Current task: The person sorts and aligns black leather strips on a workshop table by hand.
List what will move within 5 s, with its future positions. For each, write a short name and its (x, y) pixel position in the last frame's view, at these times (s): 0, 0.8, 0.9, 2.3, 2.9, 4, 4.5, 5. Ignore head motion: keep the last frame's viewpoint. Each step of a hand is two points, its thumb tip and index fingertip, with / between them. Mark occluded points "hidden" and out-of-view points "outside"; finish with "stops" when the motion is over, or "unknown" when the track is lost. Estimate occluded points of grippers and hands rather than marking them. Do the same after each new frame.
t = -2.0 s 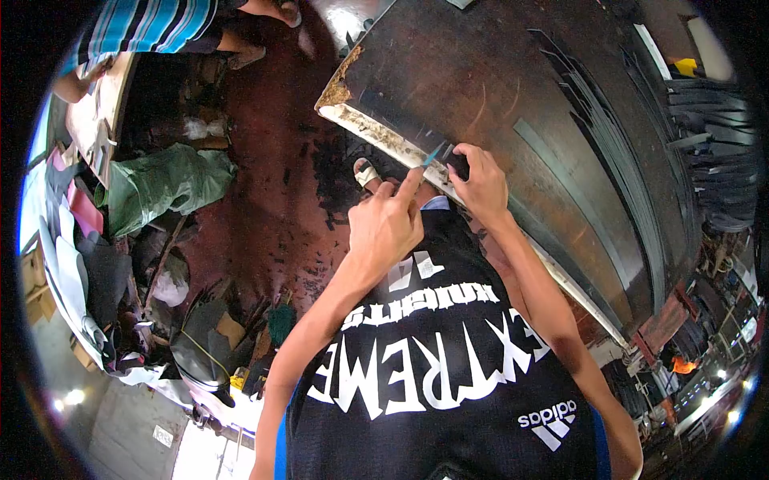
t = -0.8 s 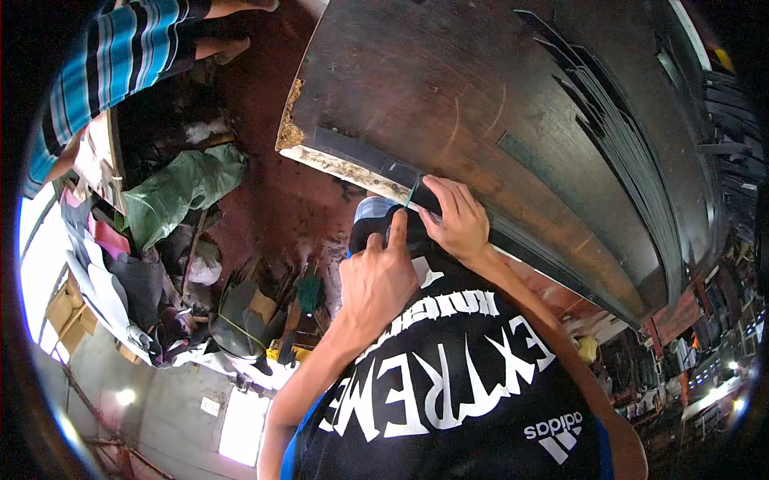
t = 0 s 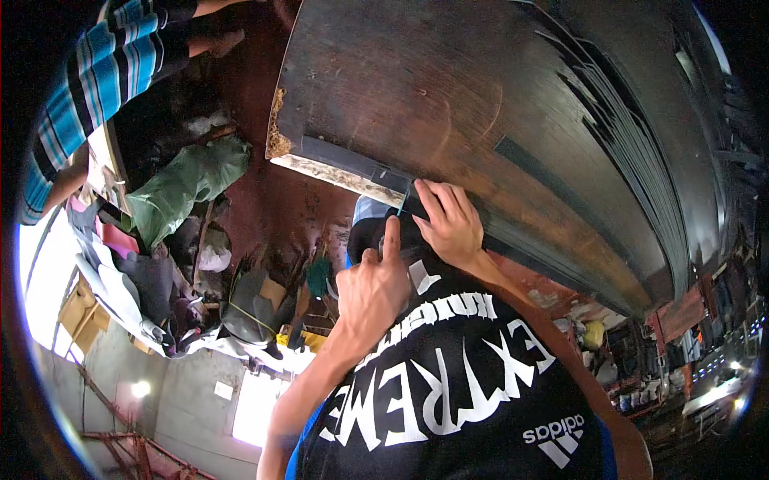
left hand: (396, 265)/(389, 217) (387, 242)/(390, 212) (387, 248)/(390, 213) (386, 240)/(391, 211) (386, 241)/(391, 210) (386, 258)/(391, 218) (395, 258)/(390, 204) (391, 247)/(394, 208)

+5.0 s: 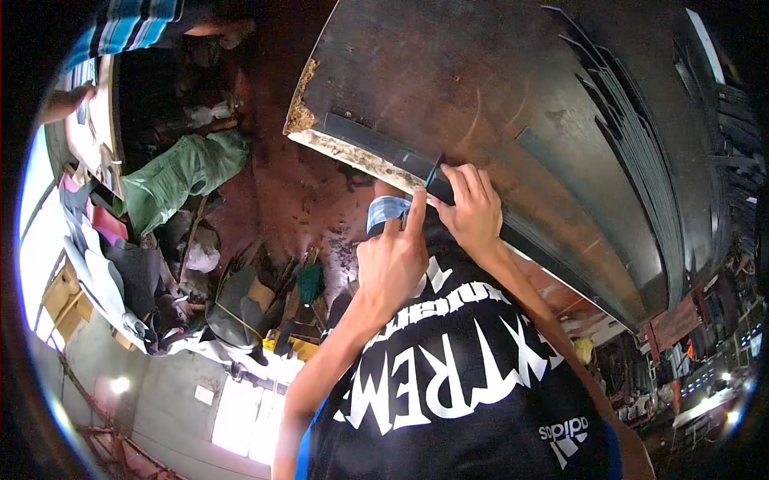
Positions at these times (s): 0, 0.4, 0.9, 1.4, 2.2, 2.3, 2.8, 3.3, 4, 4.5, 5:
utility knife with teal blade and red handle: (429, 179) (427, 180) (423, 193) (424, 185) (424, 186) (425, 182) (422, 194) (397, 200) (377, 202) (410, 201) (414, 195)
bundle of trimmed black leather strips: (529, 235) (522, 232) (520, 233) (524, 237) (527, 236) (527, 235) (534, 237) (537, 233) (551, 246) (548, 240) (537, 234)
left hand: (414, 229)/(421, 187) (402, 232)/(415, 195) (406, 248)/(414, 203) (403, 230)/(414, 193) (411, 244)/(419, 193) (409, 241)/(417, 188) (403, 249)/(410, 204) (378, 249)/(389, 215) (366, 234)/(369, 211) (393, 237)/(399, 214) (406, 240)/(412, 214)

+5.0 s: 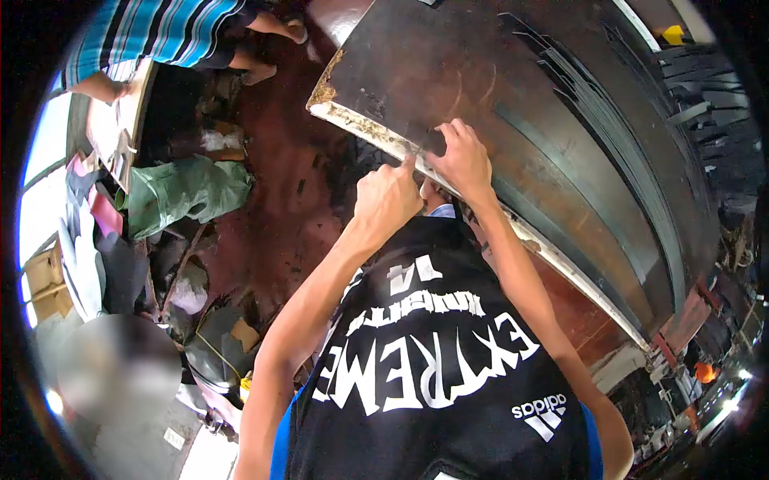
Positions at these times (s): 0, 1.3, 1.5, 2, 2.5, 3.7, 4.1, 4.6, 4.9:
utility knife with teal blade and red handle: (413, 152) (408, 60) (420, 68) (410, 78) stops
bundle of trimmed black leather strips: (529, 216) (570, 234) (576, 255) (576, 255) (576, 255) (592, 280) (597, 287) stops
black leather template strip with size marks: hidden (539, 214) (547, 226) (596, 258) (606, 238) (622, 263) stops
left hand: (407, 183)/(411, 163) (390, 93)/(404, 67) (424, 101)/(435, 72) (484, 180)/(503, 158) (489, 149)/(495, 127) (530, 225)/(552, 211) (543, 243)/(555, 222) (558, 240)/(542, 214) (559, 243)/(548, 218)
right hand: (429, 155)/(441, 133) (529, 222)/(543, 209) (531, 220)/(540, 210) (598, 274)/(609, 260) (643, 310)/(651, 302) (612, 309)/(624, 297) (612, 312)/(621, 295) (622, 320)/(623, 303) (632, 325)/(632, 313)

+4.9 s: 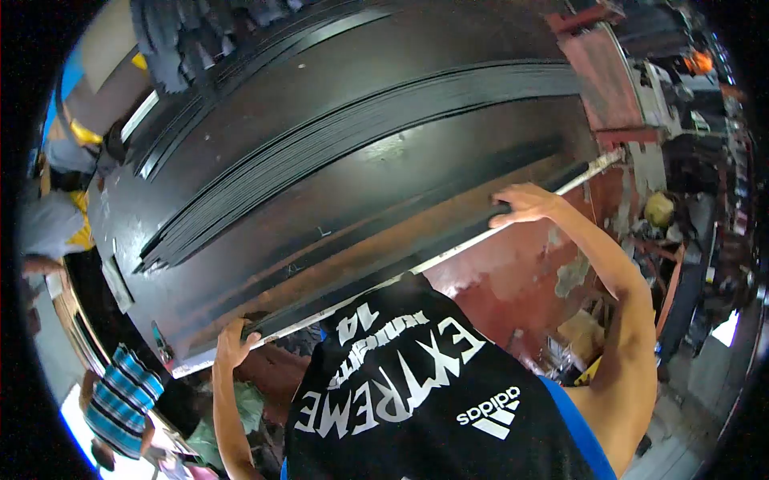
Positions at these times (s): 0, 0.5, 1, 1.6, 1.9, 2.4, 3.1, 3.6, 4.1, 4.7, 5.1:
bundle of trimmed black leather strips: (390, 266) (367, 271) (295, 107) (307, 96) (321, 95) (310, 93) (307, 94) (296, 63) stops
black leather template strip with size marks: (361, 228) (361, 228) (361, 228) (361, 228) (361, 228) (361, 228) (361, 228) (361, 228) (302, 259) (346, 238) (350, 224)
left hand: (258, 335)/(247, 323) (240, 364)/(218, 349) (149, 242)/(129, 232) (198, 157)/(177, 146) (198, 165)/(175, 149) (161, 205)/(147, 171) (144, 207)/(142, 180) (134, 290)/(130, 281) (201, 330)/(195, 319) (210, 329)/(201, 318) (207, 320)/(199, 317)
right hand: (494, 228)/(496, 202) (534, 232)/(543, 193) (488, 45)/(502, 18) (453, 38)/(457, 12) (444, 37)/(448, 12) (483, 35)/(467, 0) (510, 32)/(484, 8) (422, 141)/(421, 136) (466, 197)/(459, 183) (477, 190)/(475, 176) (516, 170)/(515, 164)

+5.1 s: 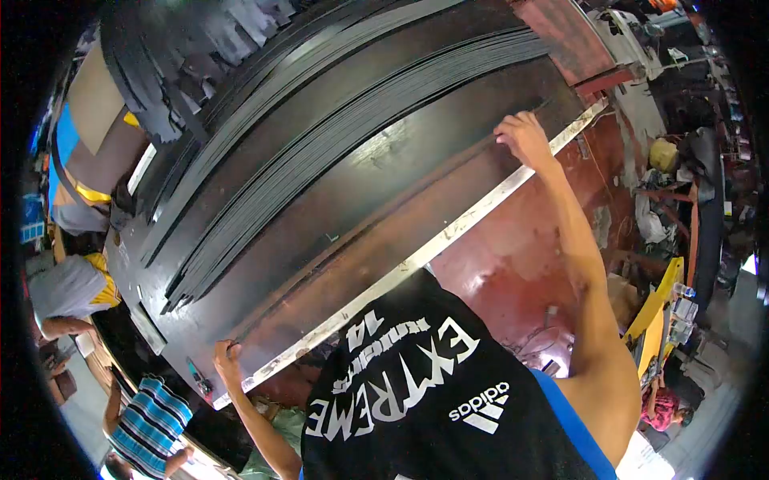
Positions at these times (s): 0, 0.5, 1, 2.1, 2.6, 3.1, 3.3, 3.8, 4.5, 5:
black leather template strip with size marks: (354, 226) (364, 151) (351, 152) hidden hidden hidden hidden hidden hidden hidden
left hand: (238, 345)/(230, 344) (227, 277)/(223, 276) (223, 275)/(216, 270) (187, 340)/(184, 337) (192, 316)/(188, 317) (166, 320)/(162, 317) (163, 312)/(157, 307) (172, 307)/(161, 292) stops
right hand: (501, 139)/(498, 134) (501, 73)/(499, 69) (501, 70)/(502, 61) (235, 262)/(208, 249) unknown

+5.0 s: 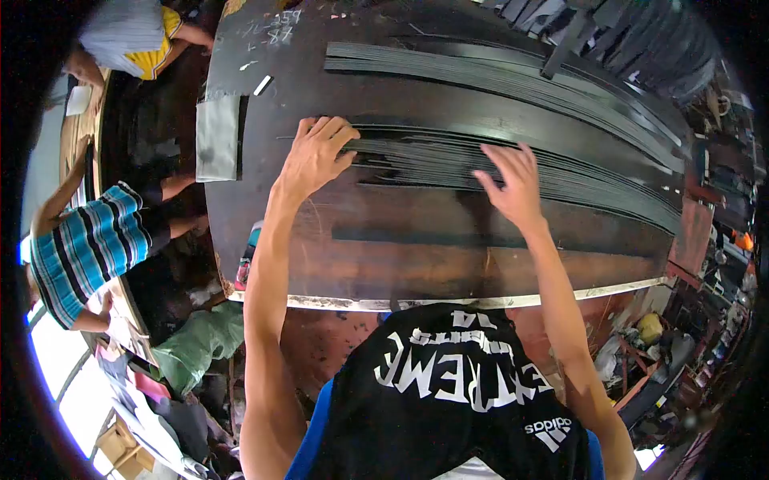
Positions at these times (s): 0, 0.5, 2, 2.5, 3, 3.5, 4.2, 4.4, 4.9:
utility knife with teal blade and red handle: (248, 258) (248, 258) (248, 258) (248, 258) (248, 258) (248, 258) (248, 258) (249, 257) (248, 224)
bundle of untrimmed black leather strips: (493, 154) (562, 178) (597, 255) (566, 281) (565, 283) (544, 289) (461, 290) (428, 265) (448, 278)
left hand: (348, 154)/(354, 135) (421, 166)/(436, 138) (310, 306)/(297, 296) (327, 310)/(321, 309) (335, 299)/(333, 289) (354, 299)/(344, 279) (343, 300)/(341, 280) (258, 271)/(239, 262) (254, 224)/(239, 213)
right hand: (479, 172)/(485, 146) (466, 171)/(472, 155) (657, 277)/(663, 261) (627, 284)/(625, 276) (626, 284)/(628, 276) (618, 291)/(626, 275) (589, 290)/(593, 275) (578, 290)/(581, 275) (579, 294)/(583, 279)

